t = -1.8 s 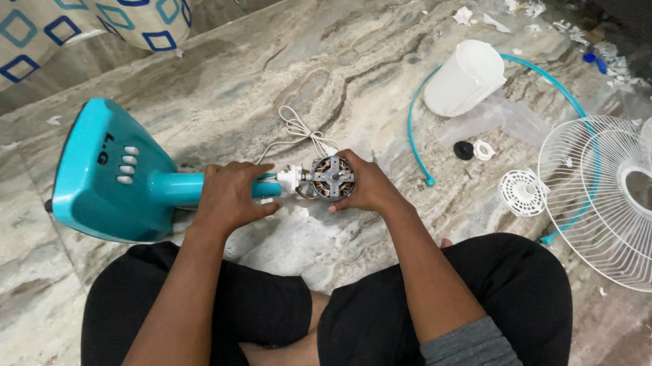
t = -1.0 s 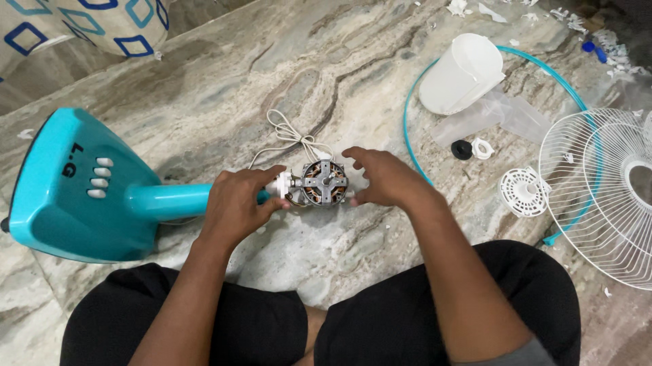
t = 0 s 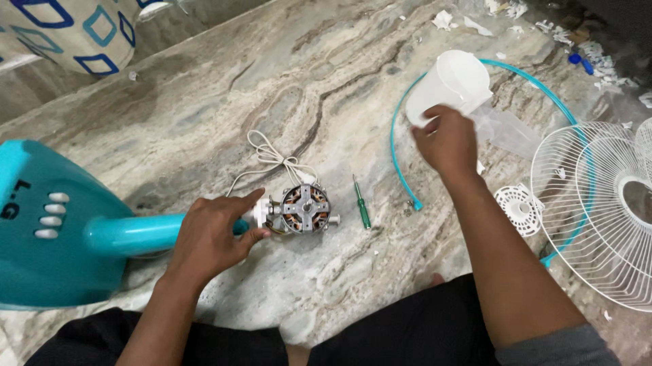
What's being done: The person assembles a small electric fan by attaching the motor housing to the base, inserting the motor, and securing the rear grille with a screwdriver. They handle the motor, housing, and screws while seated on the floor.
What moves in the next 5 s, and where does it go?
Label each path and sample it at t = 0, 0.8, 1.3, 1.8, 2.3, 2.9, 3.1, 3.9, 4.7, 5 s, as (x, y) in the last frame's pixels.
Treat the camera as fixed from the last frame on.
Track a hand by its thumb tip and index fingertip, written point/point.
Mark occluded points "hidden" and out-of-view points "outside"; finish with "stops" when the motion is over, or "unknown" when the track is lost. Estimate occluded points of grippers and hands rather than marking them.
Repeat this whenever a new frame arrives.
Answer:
teal fan stand with attached motor: (99, 235) (97, 233) (89, 238) (81, 243) (84, 242) (84, 245) (82, 245) (13, 280) (6, 286) (7, 284)
white plastic motor housing: (450, 87) (422, 100) (373, 170) (378, 176) (356, 169) (342, 179) (340, 180) (308, 176) (292, 191) (293, 192)
left hand: (271, 236)/(264, 189) (270, 233)/(265, 188) (270, 233)/(261, 182) (269, 228)/(282, 188) (304, 259)/(285, 191) (301, 242)/(287, 187) (296, 245)/(285, 192) (258, 224)/(216, 164) (261, 231)/(224, 172) (265, 239)/(225, 173)
right hand: (413, 130)/(425, 117) (424, 98)/(441, 115) (374, 156)/(400, 166) (337, 182)/(360, 187) (354, 215)/(337, 185) (354, 215)/(361, 186) (360, 215)/(369, 189) (329, 213)/(347, 124) (311, 233)/(311, 156) (312, 232)/(316, 153)

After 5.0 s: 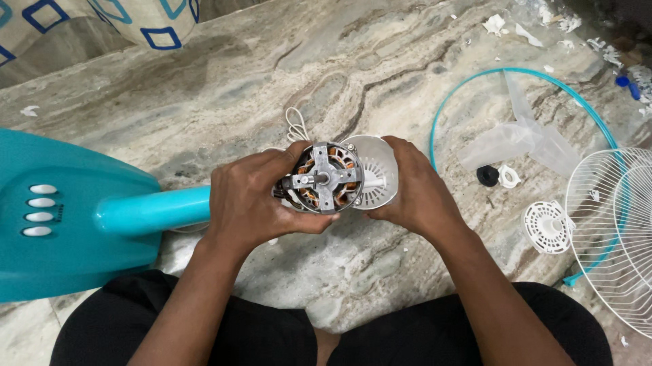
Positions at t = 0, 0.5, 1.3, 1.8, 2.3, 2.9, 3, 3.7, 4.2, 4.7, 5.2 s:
teal fan stand with attached motor: (106, 215) (112, 212) (100, 220) (103, 218) (105, 220) (109, 218) (107, 217) (99, 222) (104, 221) (101, 226) (100, 226)
right hand: (367, 218)/(383, 141) (355, 220)/(371, 145) (362, 226)/(363, 149) (354, 228)/(358, 151) (355, 229)/(364, 145) (359, 225)/(367, 151) (359, 226)/(367, 151) (362, 225)/(370, 151) (357, 225)/(362, 152) (346, 224)/(356, 153) (340, 220)/(360, 149)

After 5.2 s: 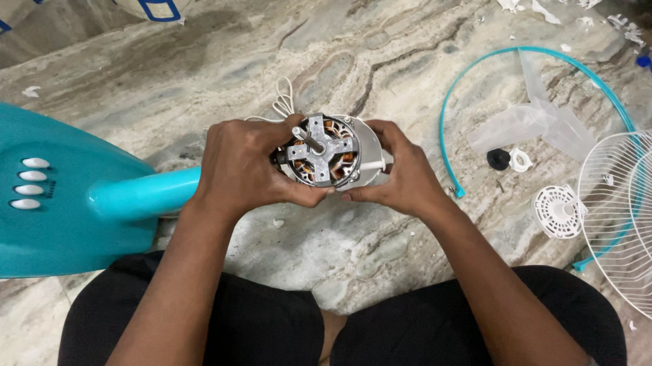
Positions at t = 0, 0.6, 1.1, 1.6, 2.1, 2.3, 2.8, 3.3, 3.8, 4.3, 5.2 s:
teal fan stand with attached motor: (98, 200) (100, 199) (104, 195) (98, 195) (113, 194) (118, 194) (120, 193) (129, 193) (117, 182) (104, 171) (75, 152)
white plastic motor housing: (367, 155) (367, 159) (367, 163) (360, 169) (358, 169) (354, 167) (342, 164) (346, 159) (353, 161) (352, 168) (340, 161)
left hand: (328, 185)/(300, 120) (326, 190)/(305, 127) (329, 187)/(305, 127) (334, 193)/(312, 131) (338, 209)/(324, 140) (335, 199)/(317, 114) (299, 192)/(278, 172) (300, 180)/(276, 157) (354, 165)/(356, 137) (328, 161)/(349, 141) (293, 121)/(305, 119)
right hand: (345, 199)/(366, 125) (349, 202)/(360, 126) (382, 179)/(378, 121) (372, 201)/(358, 140) (343, 208)/(346, 130) (345, 202)/(353, 133) (345, 203)/(355, 136) (353, 193)/(361, 125) (352, 204)/(355, 136) (355, 212)/(355, 145) (356, 195)/(354, 141)

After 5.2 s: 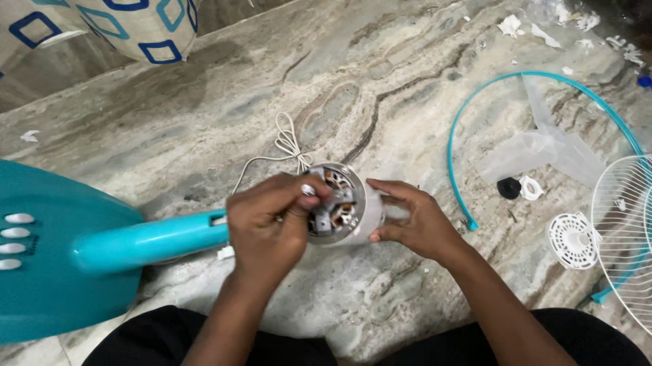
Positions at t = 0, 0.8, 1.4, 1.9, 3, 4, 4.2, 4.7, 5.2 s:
teal fan stand with attached motor: (86, 252) (87, 255) (104, 259) (101, 261) (130, 297) (135, 290) (114, 288) (121, 274) (118, 278)
white plastic motor housing: (352, 206) (337, 198) (332, 198) (331, 197) (334, 205) (325, 210) (327, 215) (335, 221) (348, 230)
left hand: (310, 187)/(322, 186) (308, 176)/(314, 184) (294, 167)/(295, 188) (298, 171)/(286, 190) (313, 202)/(289, 220) (293, 219)/(266, 225) (313, 189)/(307, 212) (331, 212)/(334, 219) (339, 218)/(354, 212)
right hand: (371, 242)/(366, 185) (351, 237)/(355, 173) (345, 238)/(350, 174) (344, 237)/(349, 172) (355, 243)/(344, 182) (360, 223)/(339, 185) (357, 220)/(337, 195) (346, 259)/(335, 191) (365, 274)/(351, 177)

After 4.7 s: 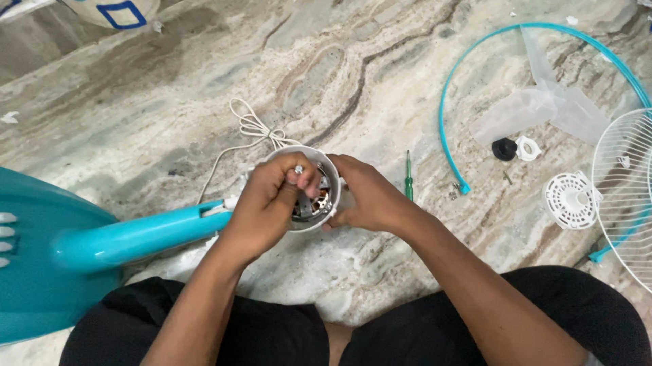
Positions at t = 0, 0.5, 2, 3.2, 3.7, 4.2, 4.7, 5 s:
teal fan stand with attached motor: (67, 251) (64, 255) (72, 252) (83, 223) (78, 219) (76, 219) (67, 223) (72, 217)
white plastic motor housing: (312, 193) (325, 202) (308, 196) (318, 200) (312, 197) (316, 203) stops
left hand: (301, 182)/(302, 189) (309, 188)/(325, 181) (267, 234)/(277, 165) (249, 224)/(255, 209) (241, 223)/(253, 208) (243, 224)/(248, 212) (276, 256)/(268, 143) (288, 249)/(280, 167)
right hand: (325, 232)/(311, 162) (343, 246)/(327, 146) (301, 252)/(304, 146) (334, 248)/(302, 146) (313, 266)/(304, 144) (309, 252)/(300, 150) (302, 231)/(300, 151) (298, 229)/(296, 148)

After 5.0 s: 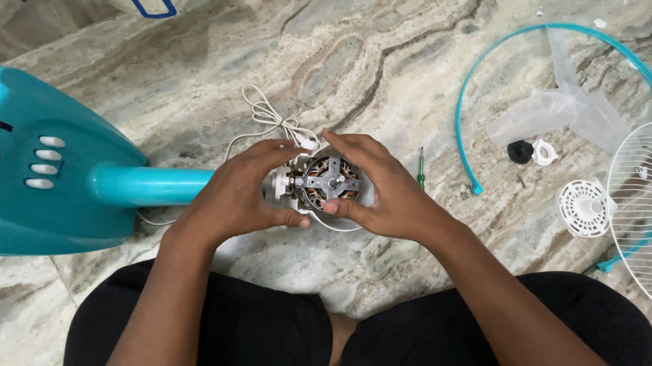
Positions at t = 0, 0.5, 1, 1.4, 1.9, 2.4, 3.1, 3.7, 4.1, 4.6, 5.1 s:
white plastic motor housing: (338, 190) (344, 189) (343, 187) (341, 186) (337, 176) (336, 174) (343, 171) stops
left hand: (307, 234)/(304, 152) (297, 228)/(306, 153) (307, 238)/(307, 150) (317, 219)/(309, 148) (314, 181)/(309, 123) (302, 170)/(302, 127) (301, 166)/(294, 123) (305, 176)/(290, 139) (301, 160)/(291, 143) (413, 150)/(392, 140) (543, 162)/(534, 138)
right hand: (321, 214)/(323, 132) (355, 193)/(355, 126) (356, 178)/(351, 141) (354, 175)/(348, 147) (352, 174)/(350, 133) (354, 171)/(352, 131) (367, 156)/(363, 129) (383, 142)/(386, 139) (383, 158)/(380, 150) (453, 134)/(448, 119) (617, 173)/(616, 164)

